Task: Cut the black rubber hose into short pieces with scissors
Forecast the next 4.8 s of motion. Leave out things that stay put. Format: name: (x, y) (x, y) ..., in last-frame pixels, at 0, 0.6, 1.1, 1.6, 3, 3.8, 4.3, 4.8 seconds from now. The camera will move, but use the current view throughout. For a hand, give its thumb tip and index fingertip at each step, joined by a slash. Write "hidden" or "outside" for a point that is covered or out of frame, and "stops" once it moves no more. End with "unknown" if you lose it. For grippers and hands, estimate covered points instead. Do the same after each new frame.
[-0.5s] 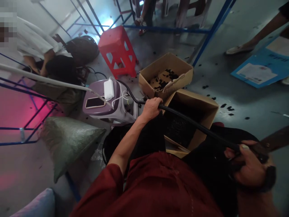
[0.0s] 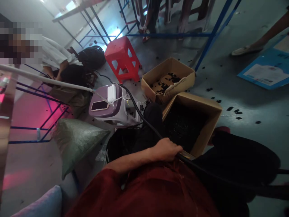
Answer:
black rubber hose: (156, 132) (163, 128) (158, 129) (153, 124) (154, 123) stops
large black-handled scissors: (243, 152) (241, 151) (216, 144) (197, 146) (189, 141) stops
left hand: (176, 153)/(178, 151) (187, 149)/(190, 143) (185, 145)/(188, 140) (177, 129)/(177, 124) (179, 135)/(178, 127) stops

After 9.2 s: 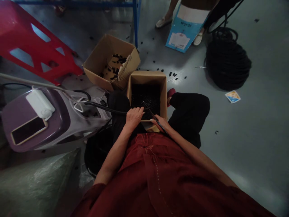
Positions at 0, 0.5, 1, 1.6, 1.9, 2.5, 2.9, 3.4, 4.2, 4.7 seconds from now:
large black-handled scissors: (153, 115) (153, 115) (157, 114) (151, 114) (151, 114) (151, 115) (151, 115) (151, 115) (155, 111) (152, 105)
right hand: (151, 120)/(153, 121) (151, 120)/(154, 122) (153, 120)/(154, 119) (148, 120)/(149, 117) (148, 119)/(149, 118) (149, 120)/(151, 121) (149, 120)/(151, 121) (149, 119)/(150, 120) (151, 114)/(152, 116) (146, 110)/(148, 107)

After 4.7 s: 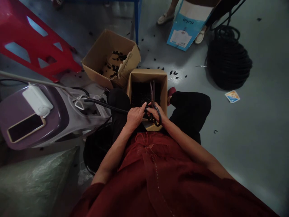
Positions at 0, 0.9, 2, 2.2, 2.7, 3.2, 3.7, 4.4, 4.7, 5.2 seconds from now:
black rubber hose: (121, 110) (116, 108) (116, 108) (117, 108) (117, 108) (117, 107) (118, 107) (119, 106) stops
large black-handled scissors: (153, 103) (159, 109) (151, 109) (152, 109) (152, 110) (152, 110) (153, 112) (152, 112) (153, 112) (159, 103)
left hand: (145, 113)/(146, 103) (141, 104)/(138, 100) (141, 104)/(139, 101) (142, 105)/(139, 101) (142, 105)/(139, 102) (142, 106)/(140, 104) (141, 107)/(140, 104) (143, 109)/(142, 107) (143, 109)/(142, 106) (144, 109)/(145, 104)
right hand: (146, 109)/(149, 105) (154, 115)/(156, 112) (147, 115)/(149, 113) (150, 114)/(151, 115) (150, 115)/(151, 117) (150, 115)/(151, 115) (151, 117)/(152, 118) (150, 116)/(151, 117) (151, 116)/(153, 118) (151, 107)/(154, 105)

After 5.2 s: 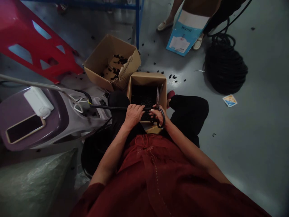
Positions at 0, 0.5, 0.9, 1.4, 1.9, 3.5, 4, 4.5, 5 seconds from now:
large black-handled scissors: (158, 106) (159, 111) (162, 111) (164, 111) (159, 115) hidden (154, 113) (156, 109) (159, 105)
left hand: (144, 112)/(144, 107) (147, 118)/(148, 114) (147, 117)/(149, 113) (147, 116)/(146, 112) (142, 106)/(139, 104) (145, 110)/(143, 108) (144, 110)/(143, 108) (144, 111)/(144, 106) (146, 113)/(145, 110)
right hand: (151, 110)/(153, 107) (153, 116)/(155, 112) (156, 116)/(158, 113) (160, 112)/(159, 114) (155, 120)/(156, 119) unknown

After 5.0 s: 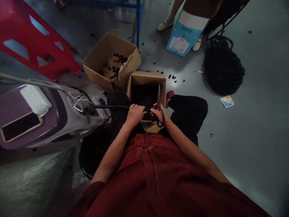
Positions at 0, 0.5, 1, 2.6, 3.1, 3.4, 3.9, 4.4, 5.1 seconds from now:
large black-handled scissors: (159, 104) (161, 103) (160, 113) (153, 112) (153, 113) (153, 113) (152, 115) stops
left hand: (146, 112)/(145, 109) (145, 112)/(146, 107) (143, 109)/(142, 105) (143, 108)/(142, 105) (143, 108)/(142, 106) (142, 109)/(142, 106) (141, 109)/(141, 108) (141, 108)/(142, 104) (141, 107)/(140, 104)
right hand: (151, 109)/(154, 106) (153, 107)/(157, 104) (156, 115)/(157, 115) (151, 116)/(151, 118) (150, 117)/(152, 119) stops

